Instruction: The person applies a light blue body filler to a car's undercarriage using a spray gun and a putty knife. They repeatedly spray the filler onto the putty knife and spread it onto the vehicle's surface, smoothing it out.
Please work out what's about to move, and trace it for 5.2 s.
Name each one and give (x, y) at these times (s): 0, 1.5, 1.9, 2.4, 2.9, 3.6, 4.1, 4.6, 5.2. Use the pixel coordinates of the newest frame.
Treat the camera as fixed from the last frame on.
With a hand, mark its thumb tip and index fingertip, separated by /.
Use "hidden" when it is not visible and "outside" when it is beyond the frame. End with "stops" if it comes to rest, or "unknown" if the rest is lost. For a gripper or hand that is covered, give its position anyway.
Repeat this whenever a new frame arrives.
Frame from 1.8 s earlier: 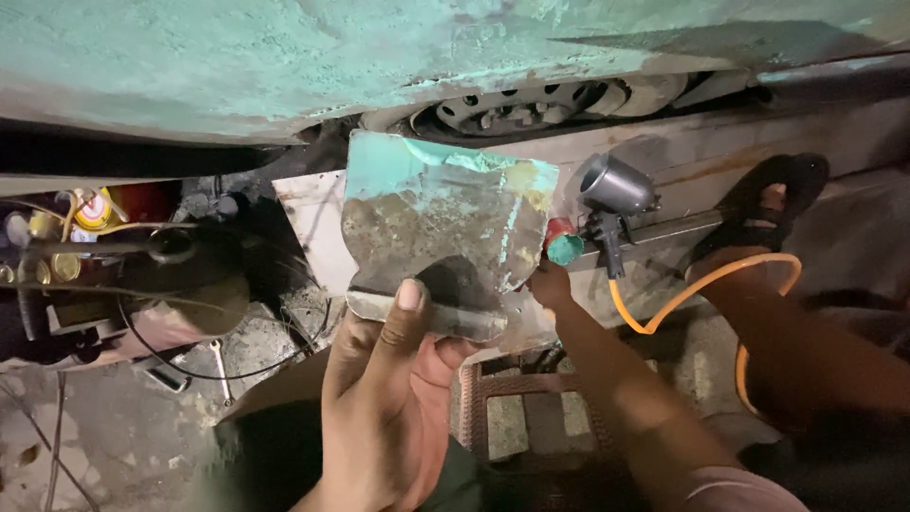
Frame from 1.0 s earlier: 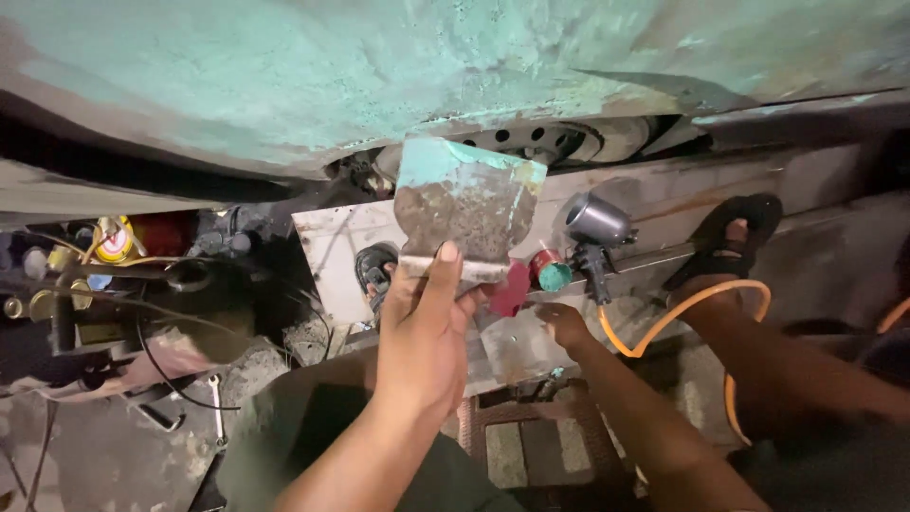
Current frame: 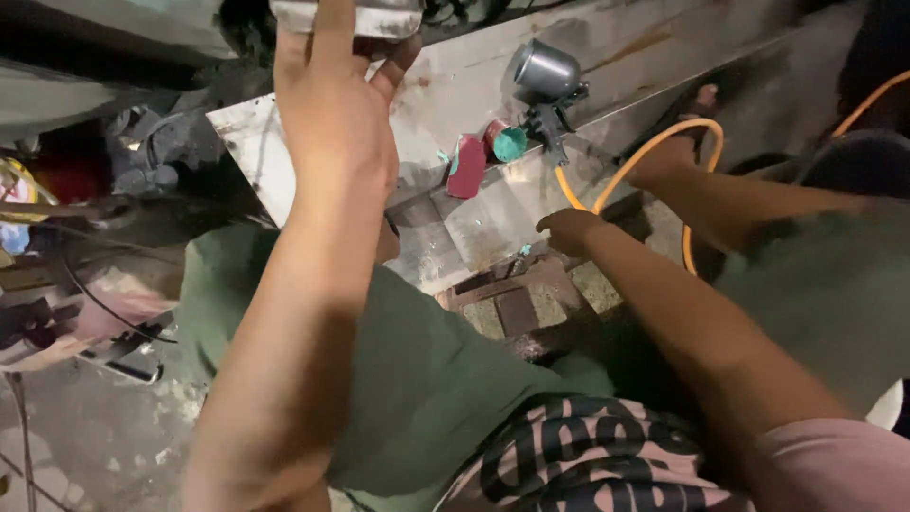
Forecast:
wide metal filler spreader: (348, 11) (425, 137) (436, 156) (426, 203) (423, 226) (440, 207) (457, 127) (515, 158) (577, 240)
narrow putty knife with wooden handle: (518, 263) (518, 263) (518, 263) (518, 263) (518, 263) (508, 249) (563, 160) (611, 165) (635, 216)
left hand: outside (410, 188)/(396, 167) (427, 183)/(402, 188) (414, 219)/(418, 261) (411, 235)/(418, 235) (429, 218)/(439, 231) (445, 142)/(456, 185) (504, 195)/(521, 215) (551, 276)/(570, 224)
right hand: (569, 242)/(556, 237) (567, 239)/(550, 217) (550, 231)/(557, 223) (534, 281)/(539, 263) (494, 256)/(513, 259) (503, 261)/(510, 251) (567, 179)/(575, 154) (636, 181)/(615, 160) (663, 231)/(633, 195)

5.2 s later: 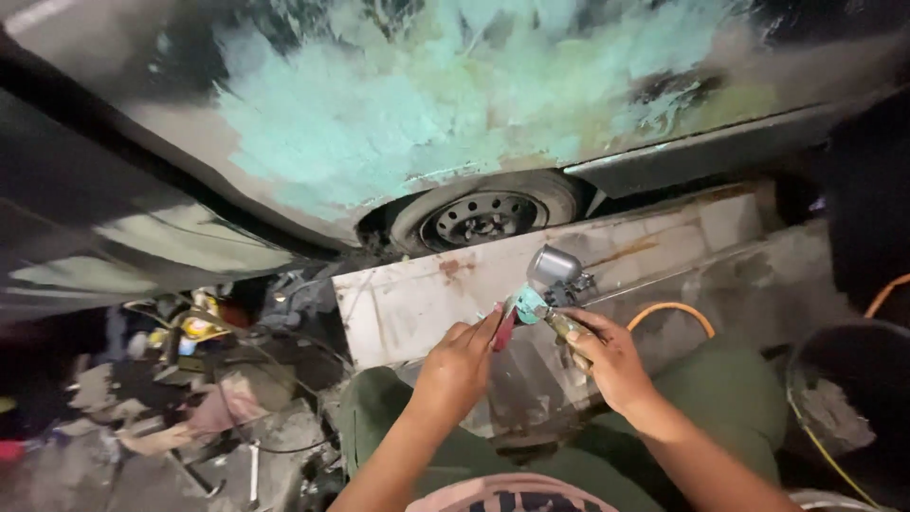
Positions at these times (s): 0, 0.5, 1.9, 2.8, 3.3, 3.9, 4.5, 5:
wide metal filler spreader: (503, 321) (491, 327) (518, 213) (527, 214) outside outside outside outside
narrow putty knife with wooden handle: (556, 321) (577, 320) outside (673, 150) (646, 286) (651, 294) stops
left hand: (491, 344)/(497, 310) (486, 350)/(464, 325) (504, 218)/(494, 215) (511, 220)/(517, 229) outside/(676, 20) outside (609, 67)/(634, 2) outside
right hand: (571, 330)/(558, 311) (598, 334)/(577, 313) (669, 32)/outside (664, 172)/(680, 152) (641, 296)/(647, 283) stops

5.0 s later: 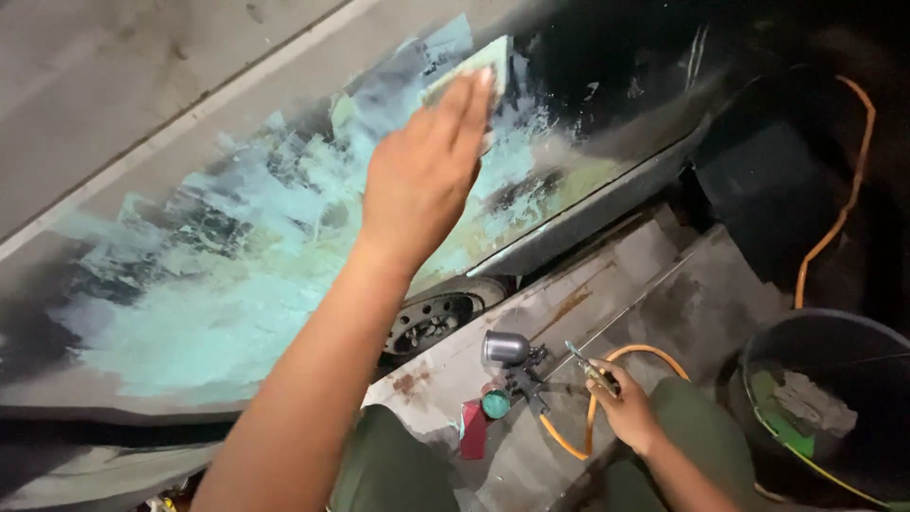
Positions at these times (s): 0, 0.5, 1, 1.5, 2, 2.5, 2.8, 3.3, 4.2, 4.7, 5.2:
wide metal filler spreader: (473, 82) (463, 116) (463, 218) (419, 357) (427, 351) (437, 347) (433, 348) (453, 356) (424, 352) (435, 353) (440, 355)
narrow putty knife with wooden handle: (591, 370) (597, 369) (617, 337) (571, 180) (538, 157) (551, 146) (538, 183) (494, 338) (530, 367) (513, 377) (506, 376)
left hand: (471, 138)/(481, 79) (474, 142)/(501, 106) (456, 236)/(455, 212) (385, 364)/(402, 354) (389, 359)/(404, 357) (400, 352)/(414, 356) (397, 355)/(417, 355) (408, 371)/(423, 371) (393, 388)/(409, 402) (409, 390)/(425, 395) (416, 393)/(434, 398)
right hand: (590, 379)/(590, 365) (594, 378)/(596, 365) (629, 351)/(618, 332) (570, 204)/(585, 176) (534, 178)/(543, 150) (551, 171)/(559, 146) (554, 194)/(542, 178) (506, 346)/(488, 324) (552, 371)/(532, 353) (533, 378)/(514, 362) (523, 378)/(508, 362)

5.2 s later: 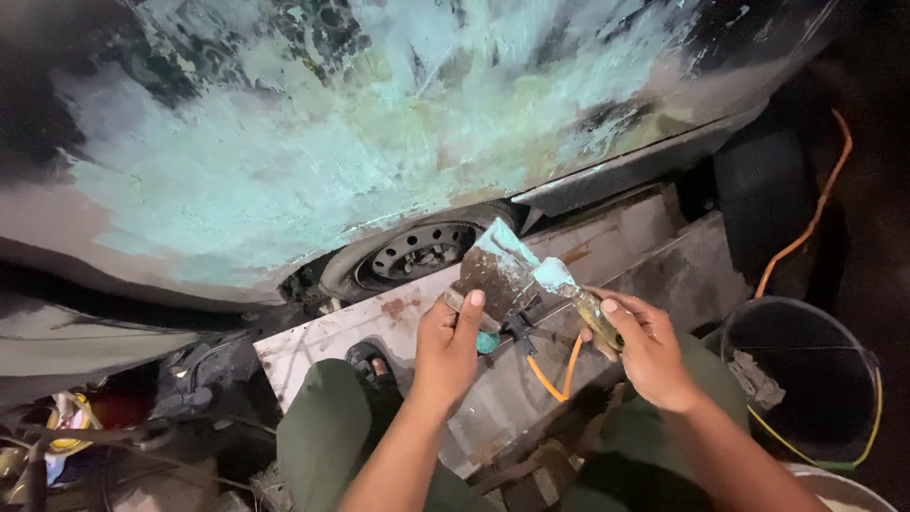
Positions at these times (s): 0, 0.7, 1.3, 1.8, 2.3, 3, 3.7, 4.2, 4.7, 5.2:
wide metal filler spreader: (496, 273) (512, 292) (518, 288) (514, 286) (513, 286) (518, 223) outside (714, 13) (623, 70) outside
narrow putty knife with wooden handle: (582, 302) (572, 287) (592, 280) (599, 280) (599, 283) (667, 278) (632, 309) (641, 307) (641, 306) (660, 294)
left hand: (467, 308)/(478, 317) (503, 311)/(509, 320) (487, 314)/(497, 322) (483, 310)/(494, 314) (482, 310)/(496, 327) (507, 244)/(508, 255) (704, 29)/outside (717, 57)/(763, 13) (629, 106)/(659, 71) (663, 13)/outside
right hand: (603, 304)/(586, 287) (600, 293)/(580, 278) (618, 286)/(599, 266) (624, 286)/(606, 268) (624, 287)/(603, 268) (693, 290)/(678, 270) (649, 315)/(634, 306) (656, 317)/(639, 309) (658, 314)/(642, 303) (682, 305)/(665, 289)

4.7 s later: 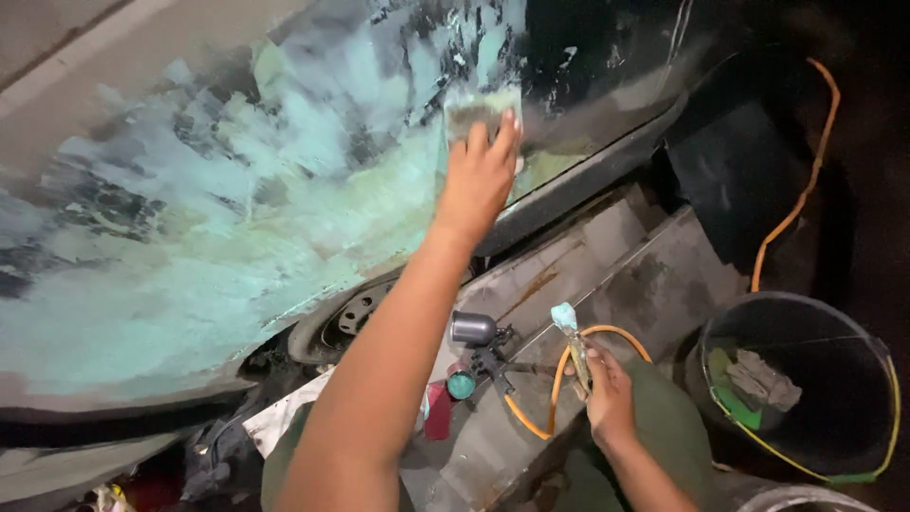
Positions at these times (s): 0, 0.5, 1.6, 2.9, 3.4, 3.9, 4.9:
wide metal filler spreader: (482, 125) (439, 54) (484, 116) (487, 195) (481, 139) (479, 148) (476, 163)
narrow putty knife with wooden handle: (574, 344) (581, 334) (654, 325) (669, 364) (636, 386) (645, 411) (677, 399)
left hand: (500, 157)/(517, 119) (465, 87)/(488, 47) (500, 156)/(510, 122) (465, 220)/(487, 194) (465, 142)/(453, 165) unknown
right hand: (590, 352)/(578, 339) (602, 344)/(588, 327) (678, 353)/(664, 318) (689, 389)/(677, 357) (659, 413)/(642, 378) (666, 438)/(650, 406) (701, 431)/(686, 394)

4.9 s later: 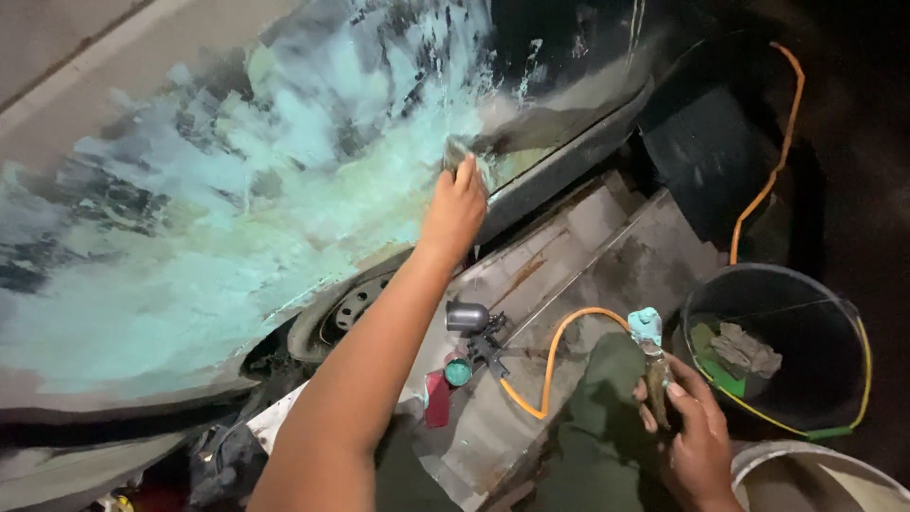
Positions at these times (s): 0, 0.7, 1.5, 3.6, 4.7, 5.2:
wide metal filler spreader: (458, 159) (423, 349) (417, 375) (32, 370) (327, 439) (361, 429)
narrow putty knife with wooden handle: (653, 366) (520, 384) (505, 370) (500, 397) (443, 401) (441, 402)
left hand: (475, 205)/(479, 182) (405, 373)/(419, 380) (387, 387)/(409, 371) (10, 369)/(18, 382) (316, 476)/(344, 461) (359, 463)/(364, 441)
right hand: (674, 392)/(661, 361) (536, 395)/(523, 380) (522, 398)/(519, 359) (511, 412)/(501, 389) (463, 408)/(456, 397) (456, 409)/(452, 398)

